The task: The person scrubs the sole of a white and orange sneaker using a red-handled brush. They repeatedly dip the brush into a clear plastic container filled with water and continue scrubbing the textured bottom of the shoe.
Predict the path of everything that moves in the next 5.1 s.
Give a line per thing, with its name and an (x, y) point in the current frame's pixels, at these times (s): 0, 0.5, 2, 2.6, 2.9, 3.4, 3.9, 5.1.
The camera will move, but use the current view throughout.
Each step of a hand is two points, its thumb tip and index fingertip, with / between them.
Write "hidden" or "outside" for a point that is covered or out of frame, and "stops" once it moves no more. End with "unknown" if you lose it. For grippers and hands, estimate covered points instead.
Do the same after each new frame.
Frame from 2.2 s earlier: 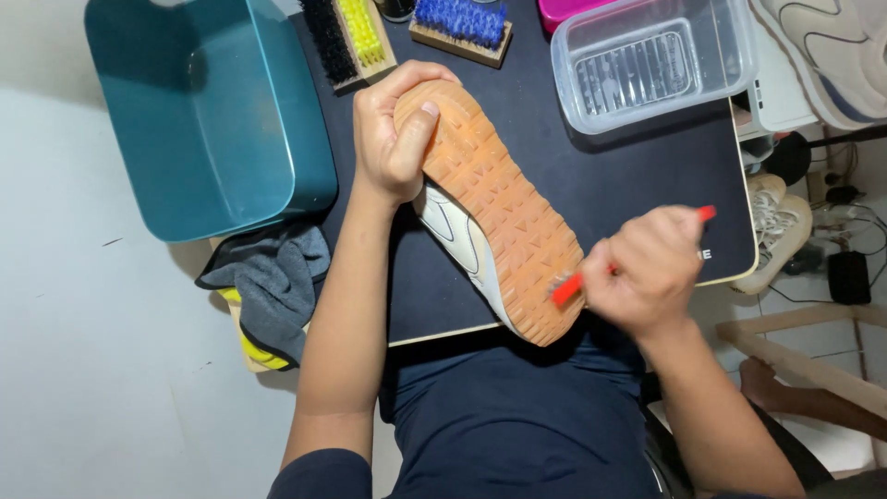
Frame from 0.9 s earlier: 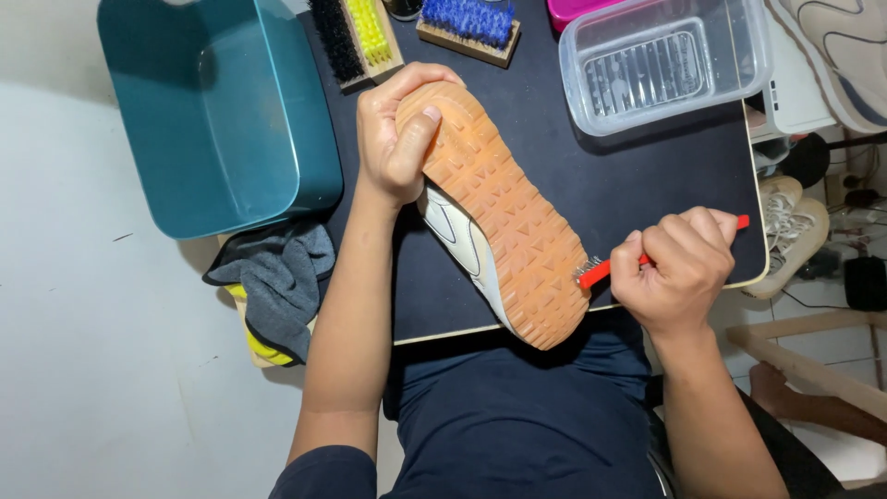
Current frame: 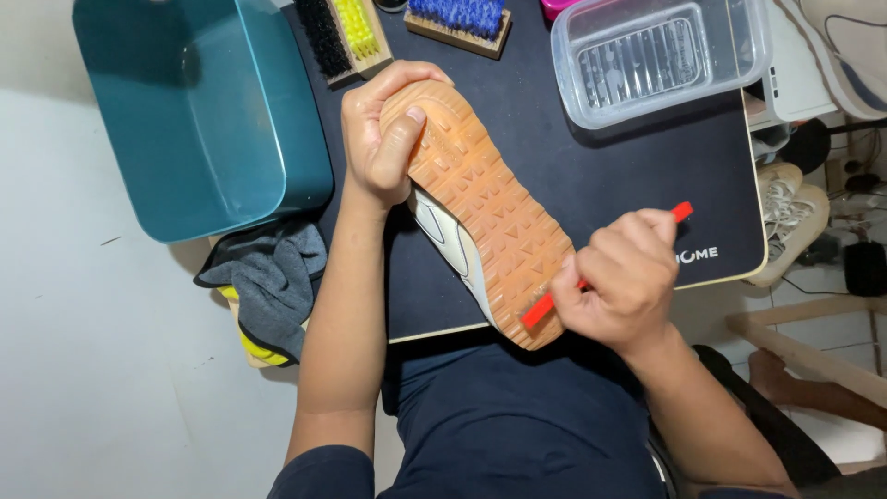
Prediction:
red-handled brush: (606, 265) (617, 260) (599, 259) (583, 264) (601, 248) (607, 228) (600, 246) (614, 233)
right hand: (588, 247)/(610, 286) (595, 243)/(616, 280) (573, 240)/(598, 278) (568, 240)/(593, 278) (578, 233)/(601, 272) (584, 215)/(607, 253) (574, 231)/(595, 271) (595, 214)/(612, 253)

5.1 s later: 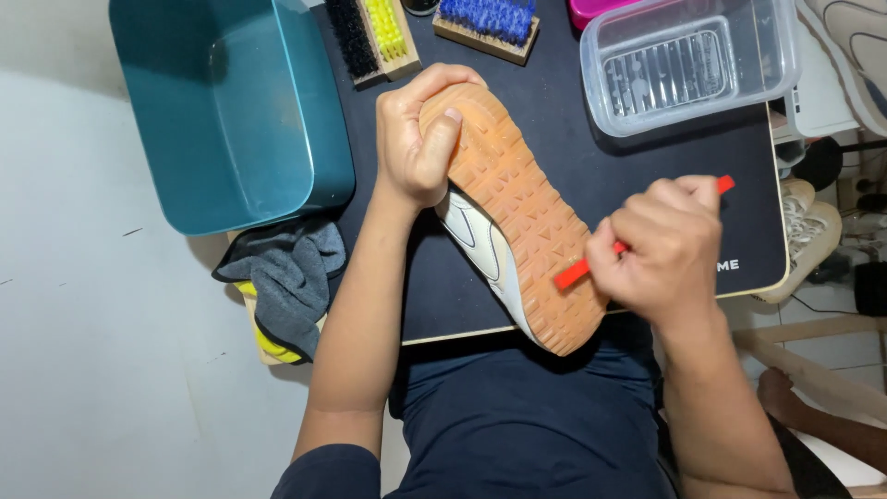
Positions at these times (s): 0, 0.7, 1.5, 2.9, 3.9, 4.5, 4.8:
red-handled brush: (643, 233) (667, 226) (641, 267) (650, 271) (691, 223) (680, 219) (659, 216)
right hand: (624, 213)/(641, 254) (641, 216)/(659, 258) (615, 250)/(638, 287) (628, 250)/(650, 289) (663, 214)/(685, 254) (650, 207)/(670, 248) (629, 203)/(652, 243)

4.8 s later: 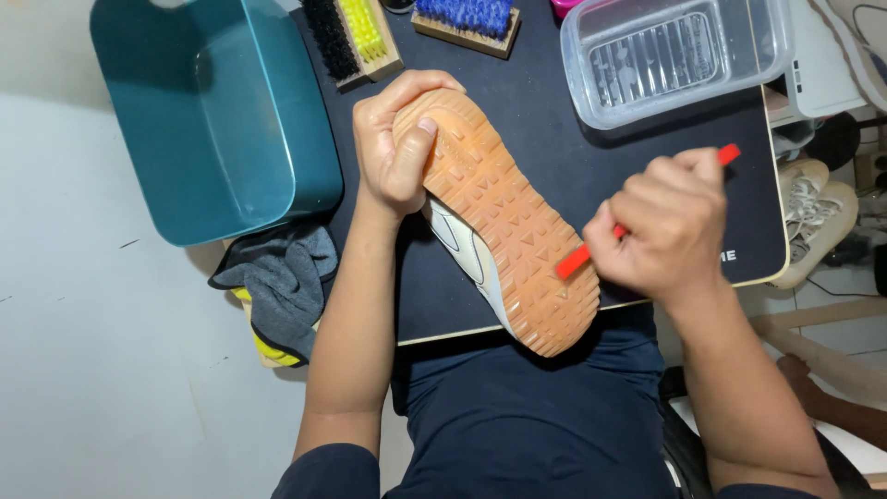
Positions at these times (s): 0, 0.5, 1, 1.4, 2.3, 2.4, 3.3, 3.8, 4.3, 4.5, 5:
red-handled brush: (647, 212) (625, 229) (666, 173) (629, 202) (741, 43) (723, 40) (697, 230) (619, 273) (661, 231) (662, 251) (637, 295)
right hand: (616, 200)/(640, 240) (601, 205)/(624, 247) (631, 169)/(651, 213) (593, 192)/(618, 232) (701, 45)/(688, 38) (704, 55)/(657, 34) (640, 196)/(686, 249) (603, 251)/(625, 284) (629, 231)/(655, 266) (635, 240)/(658, 273) (624, 269)/(647, 309)

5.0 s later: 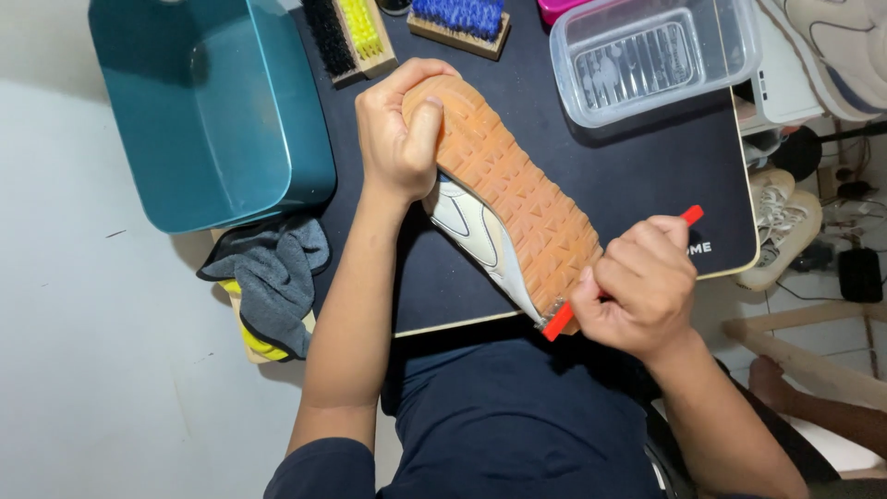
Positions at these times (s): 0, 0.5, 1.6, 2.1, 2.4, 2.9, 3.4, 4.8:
white sneaker with orange sole: (502, 205) (503, 201) (501, 200) (499, 200) (499, 204) (495, 208) (501, 210) (489, 218)
red-handled brush: (621, 273) (677, 223) (621, 277) (686, 209) (687, 209) (629, 252) (685, 205) (588, 253)
right hand: (608, 249)/(630, 286) (644, 219)/(663, 255) (605, 256)/(626, 286) (651, 208)/(672, 246) (650, 203)/(675, 245) (611, 233)/(633, 267) (646, 197)/(672, 239) (559, 230)/(589, 265)

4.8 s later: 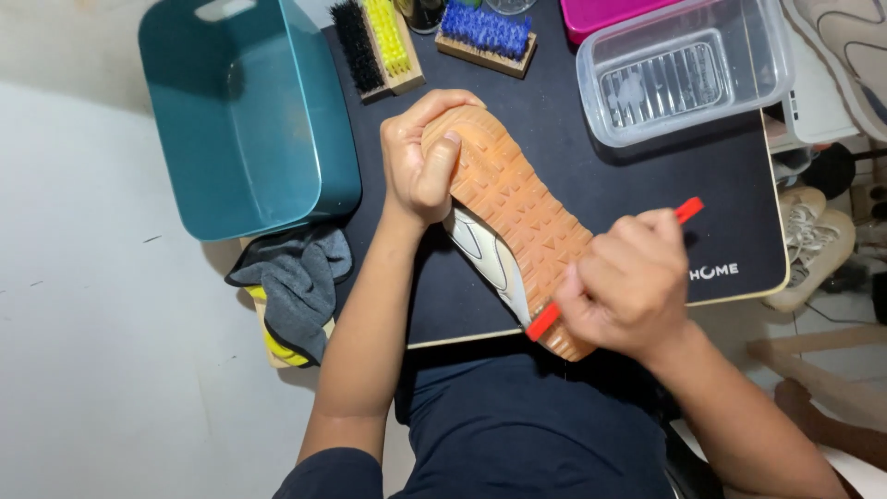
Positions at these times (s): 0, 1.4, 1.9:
red-handled brush: (614, 270) (767, 190) (718, 65)
right hand: (585, 245)/(615, 282) (721, 142)/(747, 197) (717, 78)/(667, 71)

